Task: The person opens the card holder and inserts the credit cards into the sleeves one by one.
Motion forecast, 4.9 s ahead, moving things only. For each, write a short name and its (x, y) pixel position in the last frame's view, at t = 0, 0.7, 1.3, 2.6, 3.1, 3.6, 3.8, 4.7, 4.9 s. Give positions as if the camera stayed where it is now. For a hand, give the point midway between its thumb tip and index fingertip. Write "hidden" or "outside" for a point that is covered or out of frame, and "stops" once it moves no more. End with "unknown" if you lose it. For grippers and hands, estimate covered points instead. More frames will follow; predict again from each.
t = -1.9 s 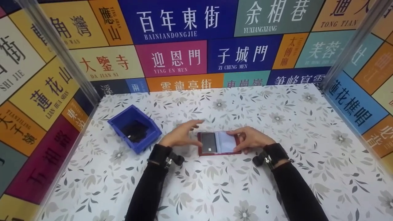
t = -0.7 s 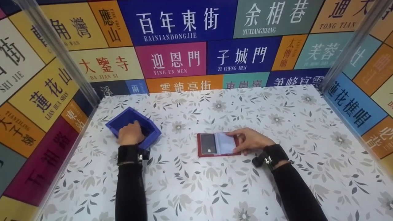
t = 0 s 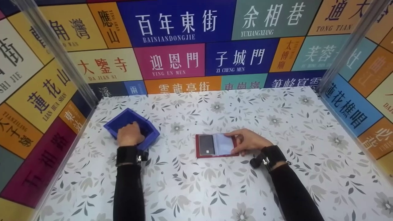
black credit card: hidden hidden (131, 111) (164, 116) (171, 121) (171, 119) (172, 117) (197, 128) (206, 135)
left hand: (142, 128) (141, 126) (140, 105) (165, 108) (175, 111) (175, 112) (176, 111) (198, 120) (208, 127)

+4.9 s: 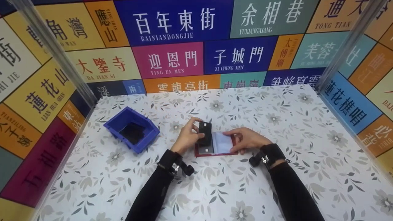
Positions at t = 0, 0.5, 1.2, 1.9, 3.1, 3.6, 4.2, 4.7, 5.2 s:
black credit card: (205, 134) (209, 138) (213, 144) (217, 143) (223, 142) (218, 144) (224, 141) (222, 141) hidden
left hand: (207, 125) (210, 131) (216, 137) (217, 135) (206, 143) (206, 143) (206, 143) (206, 143) (205, 139)
right hand: (230, 140) (230, 140) (230, 140) (230, 140) (231, 139) (229, 137) (231, 137) (230, 136) (214, 143)

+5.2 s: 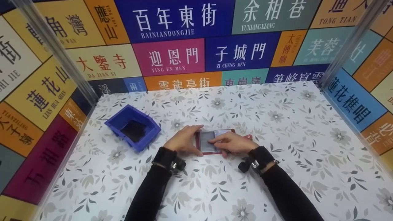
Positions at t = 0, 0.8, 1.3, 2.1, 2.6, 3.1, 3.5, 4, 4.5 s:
black credit card: hidden hidden hidden hidden hidden (127, 112) (136, 112) (135, 111) (178, 113)
left hand: (207, 137) (208, 139) (207, 138) (142, 127) (142, 123) (140, 109) (143, 111) (138, 107) (179, 112)
right hand: (216, 141) (219, 142) (230, 138) stops

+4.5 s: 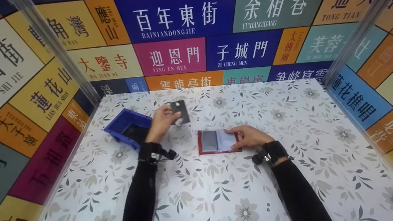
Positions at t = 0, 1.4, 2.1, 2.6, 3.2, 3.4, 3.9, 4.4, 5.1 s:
black credit card: (180, 112) (238, 119) (248, 110) (247, 110) (225, 131) (224, 132) (222, 139) (216, 139) (210, 140)
left hand: (181, 111) (216, 130) (211, 138) stops
right hand: (232, 137) (241, 108) (256, 102) (253, 102) (234, 124) (233, 127) (230, 133) (224, 135) (220, 139)

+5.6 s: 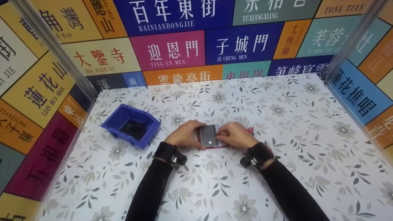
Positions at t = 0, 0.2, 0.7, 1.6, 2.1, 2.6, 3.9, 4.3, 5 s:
black credit card: hidden hidden hidden hidden hidden hidden (160, 104) (204, 123) (196, 120)
left hand: (209, 134) (209, 134) (209, 134) (143, 125) (142, 119) (130, 107) (166, 94) (208, 112) (207, 106)
right hand: (220, 134) (224, 132) (234, 131) stops

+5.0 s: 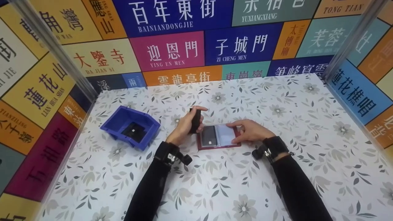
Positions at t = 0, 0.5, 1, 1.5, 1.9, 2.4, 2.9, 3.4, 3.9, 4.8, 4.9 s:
black credit card: (195, 120) (200, 120) (200, 123) (204, 122) (203, 122) (203, 124) (210, 132) (213, 135) (209, 131) (213, 134) (215, 135)
left hand: (206, 106) (211, 114) (208, 120) (210, 116) (208, 114) (205, 115) (211, 123) (213, 126) (210, 122) (214, 125) (215, 126)

